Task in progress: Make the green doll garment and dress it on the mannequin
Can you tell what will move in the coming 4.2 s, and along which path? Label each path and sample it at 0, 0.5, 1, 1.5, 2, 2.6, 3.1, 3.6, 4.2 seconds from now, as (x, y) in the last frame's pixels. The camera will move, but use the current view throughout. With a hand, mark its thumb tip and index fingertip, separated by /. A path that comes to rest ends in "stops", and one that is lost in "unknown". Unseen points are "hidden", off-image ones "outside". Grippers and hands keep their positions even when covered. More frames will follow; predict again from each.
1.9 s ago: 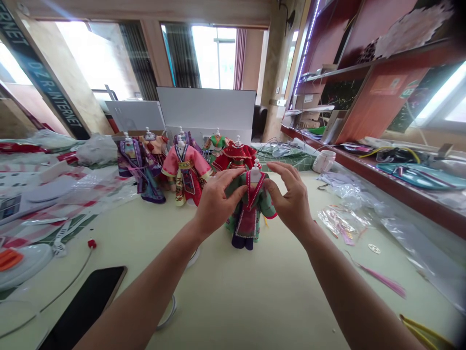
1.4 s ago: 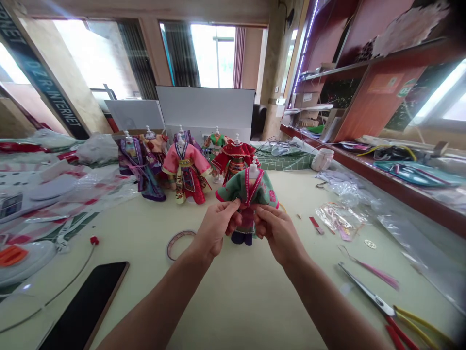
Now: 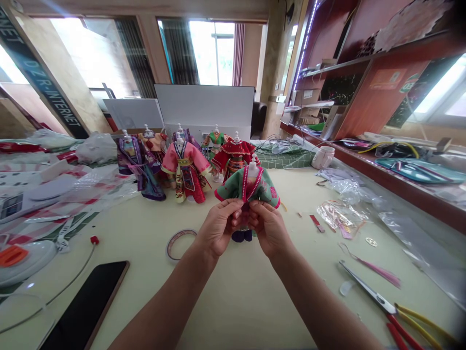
left hand: (246, 203)/(239, 208) (246, 202)/(241, 207) (248, 202)/(242, 209) (249, 203)/(244, 208) (250, 203)/(246, 207) (251, 202)/(246, 204) (252, 201)/(246, 205) (245, 205)/(240, 206) (252, 198)/(241, 161)

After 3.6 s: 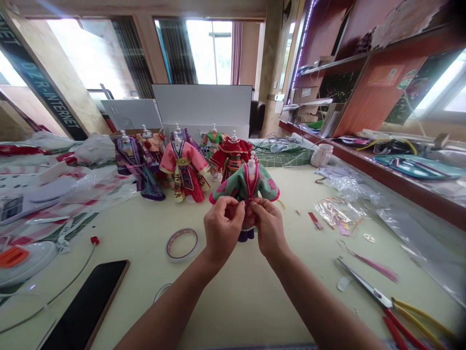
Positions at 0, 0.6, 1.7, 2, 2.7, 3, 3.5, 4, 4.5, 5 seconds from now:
left hand: (242, 203)/(238, 204) (249, 196)/(237, 160) (246, 185)/(246, 170) (247, 188)/(243, 165) (242, 184)/(244, 166) (237, 190)/(235, 170) (242, 203)/(240, 206) (244, 197)/(236, 208) (243, 199)/(236, 212) (240, 198)/(235, 209)
right hand: (251, 202)/(254, 205) (251, 203)/(252, 204) (274, 190)/(269, 190) (269, 197)/(269, 183) (257, 182)/(253, 178) (262, 197)/(261, 184) (254, 202)/(252, 204) (256, 200)/(257, 207) (252, 201)/(253, 205) (251, 202)/(254, 205)

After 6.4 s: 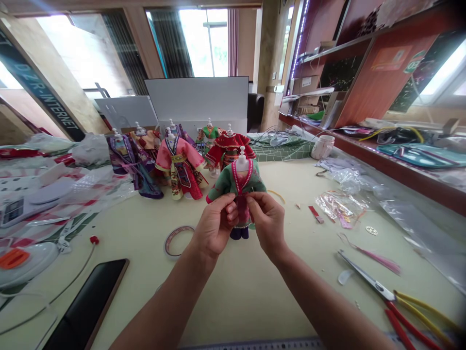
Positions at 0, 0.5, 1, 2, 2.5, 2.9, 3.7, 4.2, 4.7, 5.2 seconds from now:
left hand: (237, 196)/(228, 206) (239, 197)/(230, 207) (239, 198)/(229, 207) (240, 199)/(227, 208) (242, 196)/(235, 201) (241, 197)/(239, 203) (249, 197)/(241, 207) (248, 197)/(242, 207) (245, 197)/(240, 204) (243, 198)/(242, 204)
right hand: (250, 199)/(246, 199) (247, 191)/(249, 200) (247, 193)/(250, 201) (249, 190)/(256, 202) (255, 189)/(257, 204) (258, 194)/(257, 203) (257, 197)/(253, 200) (250, 197)/(256, 204) stops

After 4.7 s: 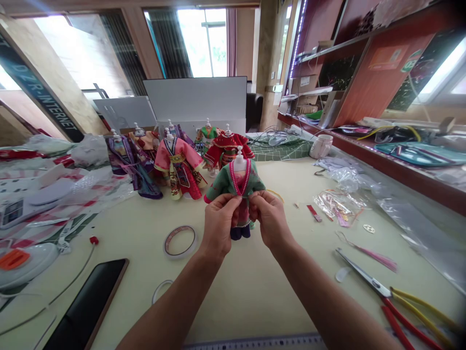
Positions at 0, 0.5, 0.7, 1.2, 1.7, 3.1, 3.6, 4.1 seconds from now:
left hand: (243, 196)/(238, 203) (241, 197)/(240, 204) (244, 197)/(242, 202) (237, 196)/(234, 205) (238, 197)/(237, 203) (239, 197)/(239, 204) (235, 194)/(233, 200) (250, 200)/(251, 200)
right hand: (250, 197)/(255, 202) (251, 198)/(256, 202) (251, 198)/(254, 202) (253, 199)/(254, 202) (254, 199)/(256, 201) (250, 189)/(249, 191) (252, 190)/(252, 193) (259, 194)/(260, 198)

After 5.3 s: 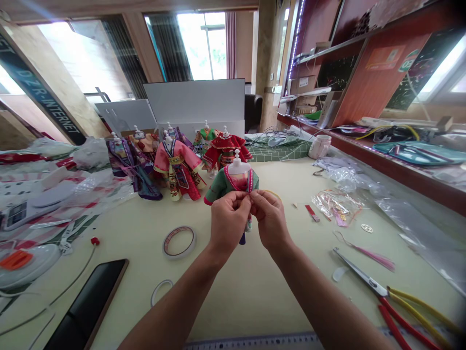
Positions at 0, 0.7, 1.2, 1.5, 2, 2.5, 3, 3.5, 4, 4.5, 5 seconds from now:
left hand: (253, 194)/(255, 199) (249, 196)/(252, 197) (248, 193)/(249, 199) (246, 194)/(248, 201) (249, 194)/(249, 200) (249, 196)/(250, 201) (244, 196)/(246, 203) (247, 197)/(248, 204) (249, 202)/(249, 204) (246, 200)/(246, 203) (238, 198)/(244, 200)
right hand: (253, 192)/(252, 199) (252, 193)/(254, 198) (251, 194)/(253, 200) (251, 194)/(253, 201) (258, 195)/(257, 209) (253, 196)/(254, 203) stops

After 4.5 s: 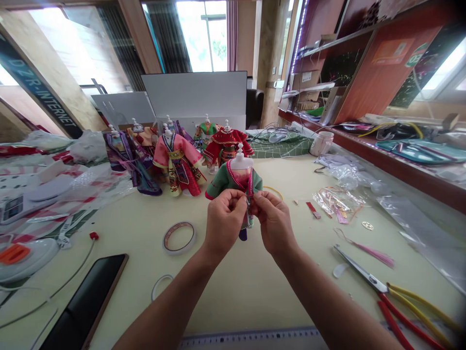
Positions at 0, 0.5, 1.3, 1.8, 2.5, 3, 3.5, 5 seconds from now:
left hand: (249, 196)/(248, 199) (241, 194)/(247, 196) (232, 192)/(231, 196) (239, 178)/(226, 174) (232, 184)/(234, 184) (235, 190)/(236, 191) (238, 189)/(237, 192) (242, 186)/(241, 190)
right hand: (256, 194)/(257, 203) (257, 193)/(257, 201) (257, 193)/(258, 199) (263, 187)/(263, 194) (260, 188)/(259, 190) (251, 196)/(249, 201) stops

